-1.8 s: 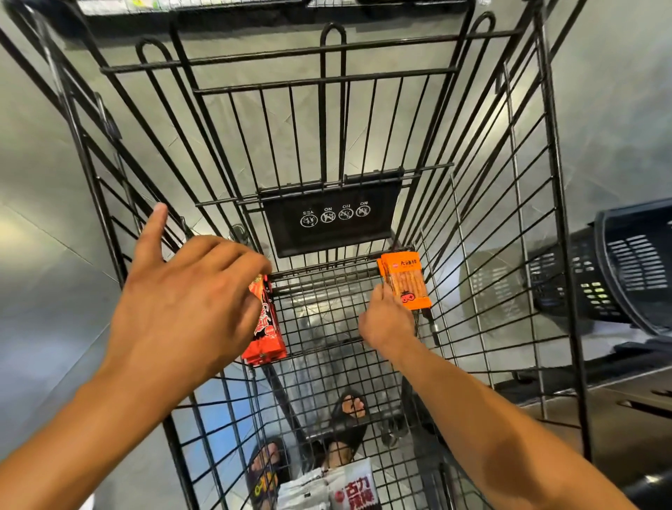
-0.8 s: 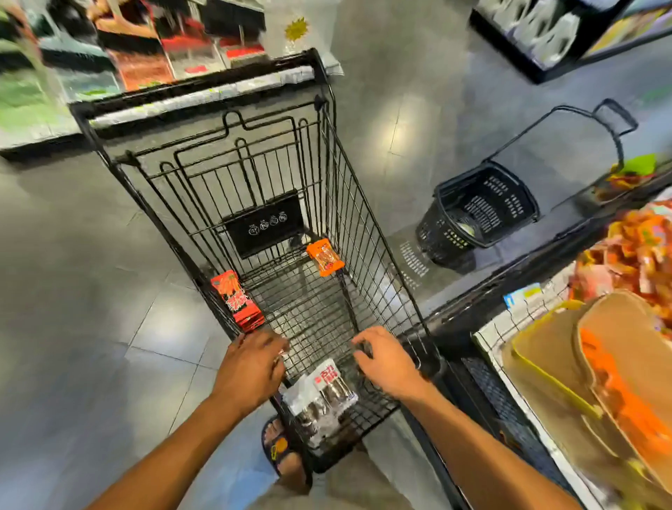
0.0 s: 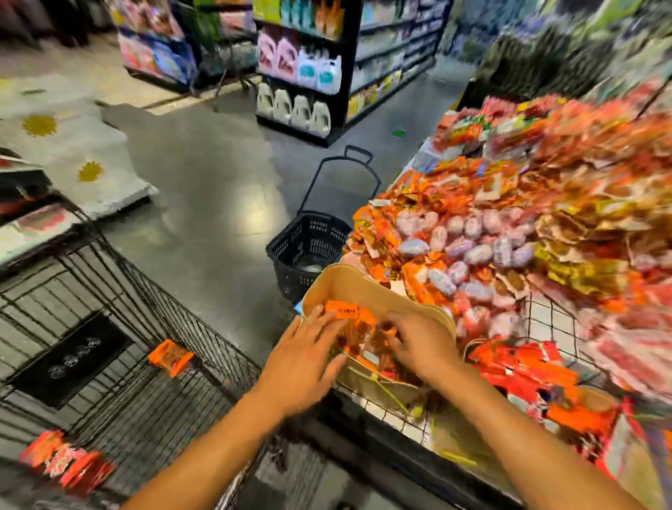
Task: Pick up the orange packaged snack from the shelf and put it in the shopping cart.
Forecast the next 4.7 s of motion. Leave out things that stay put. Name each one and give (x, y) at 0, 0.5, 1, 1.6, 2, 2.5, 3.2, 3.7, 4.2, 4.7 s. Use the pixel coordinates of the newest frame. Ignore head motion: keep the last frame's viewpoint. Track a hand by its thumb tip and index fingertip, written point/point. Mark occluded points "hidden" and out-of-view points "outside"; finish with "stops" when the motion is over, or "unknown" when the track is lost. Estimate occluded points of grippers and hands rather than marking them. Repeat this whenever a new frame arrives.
bunch of orange snack packets: (346, 324) (350, 324) (357, 293) (295, 309) (316, 288) (275, 303) (289, 328) (320, 346) (311, 351) (298, 357)
left hand: (344, 353)/(342, 319) (350, 347)/(346, 322) (359, 308)/(353, 287) (302, 306)/(303, 291) (301, 274)/(315, 273) (282, 295)/(286, 284) (295, 314)/(296, 301) (324, 325)/(321, 318) (311, 331)/(310, 325) (298, 339)/(295, 333)
right hand: (388, 338)/(378, 324) (411, 366)/(378, 343) (368, 292)/(373, 296) (373, 326)/(360, 321) (336, 282)/(346, 276) (342, 315)/(330, 297) (355, 288)/(356, 280) (347, 313)/(350, 321) (382, 334)/(380, 326) (348, 338)/(343, 323)

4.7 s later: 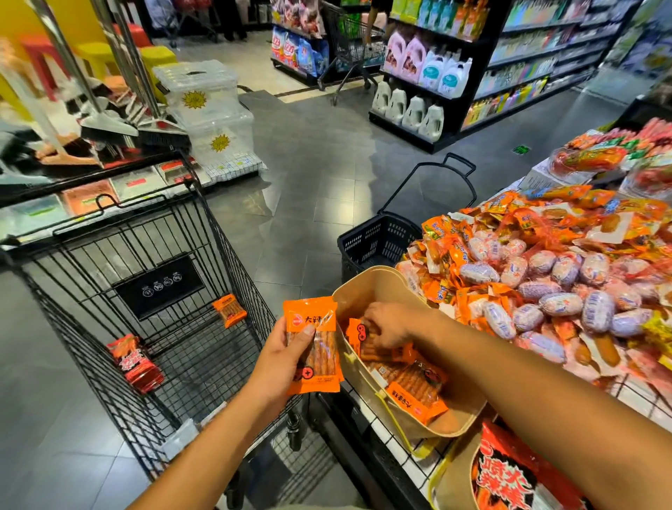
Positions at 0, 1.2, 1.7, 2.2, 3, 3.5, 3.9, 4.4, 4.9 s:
bunch of orange snack packets: (313, 345) (174, 333) (130, 334) (155, 314) (180, 335) (178, 324) (199, 308) (225, 302) (230, 303)
orange snack packet: (376, 342) (177, 309) (146, 320) (180, 295) (227, 305) (205, 287) (212, 286) hidden hidden
left hand: (311, 327)/(313, 320) (161, 308)/(167, 302) (117, 307)/(114, 307) (149, 286)/(148, 295) (174, 317)/(173, 318) (171, 306)/(170, 308) (193, 294)/(190, 294) (222, 294)/(224, 289) (222, 296)/(225, 295)
right hand: (372, 346)/(372, 329) (165, 306)/(175, 291) (127, 311)/(139, 290) (178, 301)/(186, 304) (224, 312)/(225, 309) (199, 287)/(200, 281) (215, 240)/(224, 224) (224, 240)/(223, 235) (226, 240)/(224, 236)

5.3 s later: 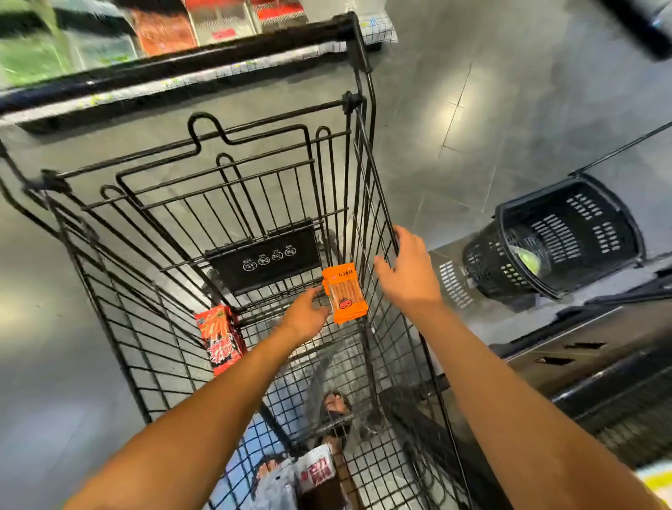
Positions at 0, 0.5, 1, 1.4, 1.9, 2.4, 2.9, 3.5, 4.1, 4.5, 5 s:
left hand: (325, 311)/(322, 293) outside/(264, 485) outside outside outside outside outside outside outside unknown
right hand: (378, 262)/(396, 232) outside/(373, 491) outside outside outside outside outside outside outside unknown

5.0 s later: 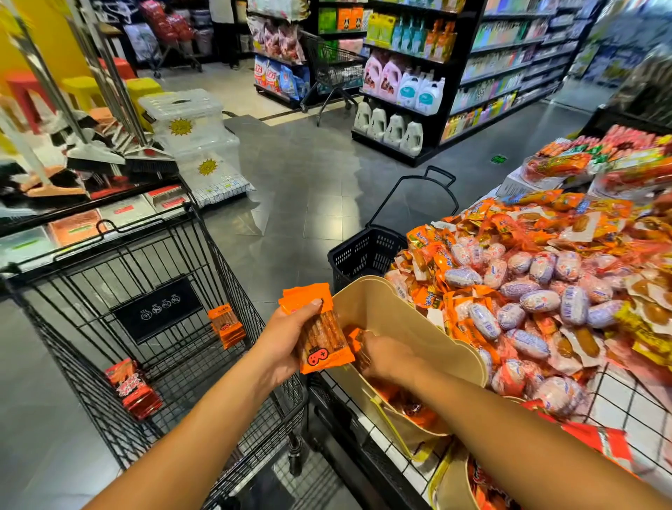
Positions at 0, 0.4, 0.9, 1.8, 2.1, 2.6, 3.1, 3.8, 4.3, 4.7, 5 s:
bunch of orange snack packets: (317, 328) (310, 328) (310, 327) (280, 325) (231, 330) (141, 371) (138, 358) (157, 346) (165, 335) (193, 317) (219, 311)
orange snack packet: (359, 347) (385, 318) (393, 372) (410, 335) (300, 312) (162, 357) (194, 321) (213, 321) (222, 316) (222, 316) hidden
left hand: (322, 303)/(324, 305) (314, 314)/(313, 311) (312, 314)/(312, 309) (276, 310)/(276, 305) (225, 316)/(227, 312) (136, 357)/(138, 346) (130, 340)/(128, 340) (152, 329)/(147, 328) (160, 318)/(155, 318) (187, 305)/(186, 304) (214, 295)/(213, 298)
right hand: (362, 376)/(369, 349) (386, 314)/(385, 314) (421, 372)/(416, 375) (397, 331)/(396, 324) (293, 311)/(290, 293) (154, 348)/(154, 338) (183, 317)/(190, 305) (205, 309)/(212, 301) (187, 280)/(184, 272) (216, 261)/(213, 240) (219, 261)/(214, 242)

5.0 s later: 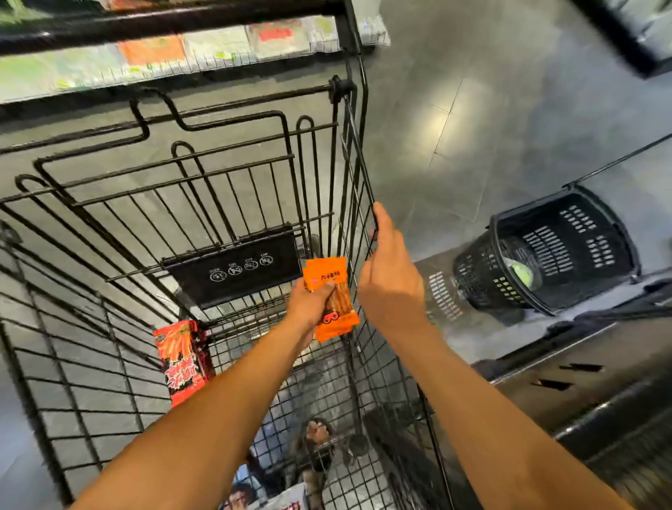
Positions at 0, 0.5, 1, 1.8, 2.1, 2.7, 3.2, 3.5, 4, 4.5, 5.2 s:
left hand: (333, 281)/(329, 280) (328, 279)/(327, 283) (316, 284)/(335, 289) (257, 457)/(268, 414) outside unknown
right hand: (380, 259)/(380, 208) (386, 262)/(387, 205) (389, 262)/(389, 207) (356, 468)/(358, 423) outside unknown

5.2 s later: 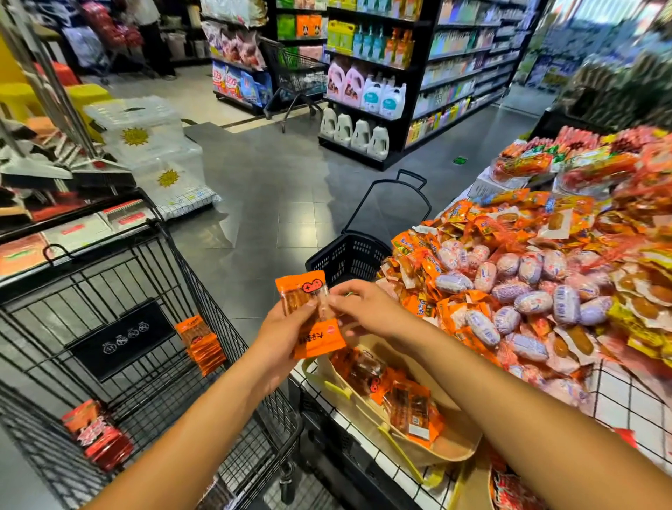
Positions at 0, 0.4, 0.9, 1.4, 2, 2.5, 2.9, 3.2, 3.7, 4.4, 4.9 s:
bunch of orange snack packets: (311, 313) (293, 321) (305, 315) (319, 318) (316, 319) (226, 329) (81, 375) (57, 380) (96, 358) (134, 342) (185, 317)
orange snack packet: (414, 411) (414, 411) (414, 411) (412, 411) (390, 372) (279, 299) (143, 331) (147, 340) (169, 326) (161, 309) hidden
left hand: (312, 299)/(322, 299) (296, 308)/(305, 304) (309, 286)/(325, 290) (325, 306)/(330, 304) (322, 306)/(327, 305) (230, 316)/(241, 314) (83, 361)/(94, 356) (61, 355)/(63, 357) (94, 355)/(94, 347) (130, 338)/(133, 335) (187, 317)/(187, 313)
right hand: (337, 297)/(335, 299) (366, 366)/(370, 362) (352, 303)/(352, 308) (401, 390)/(393, 366) (390, 359)/(394, 344) (299, 315)/(288, 302) (172, 333)/(167, 333) (167, 344)/(169, 336) (175, 322)/(175, 315) (179, 289)/(174, 279) (199, 289)/(200, 281)

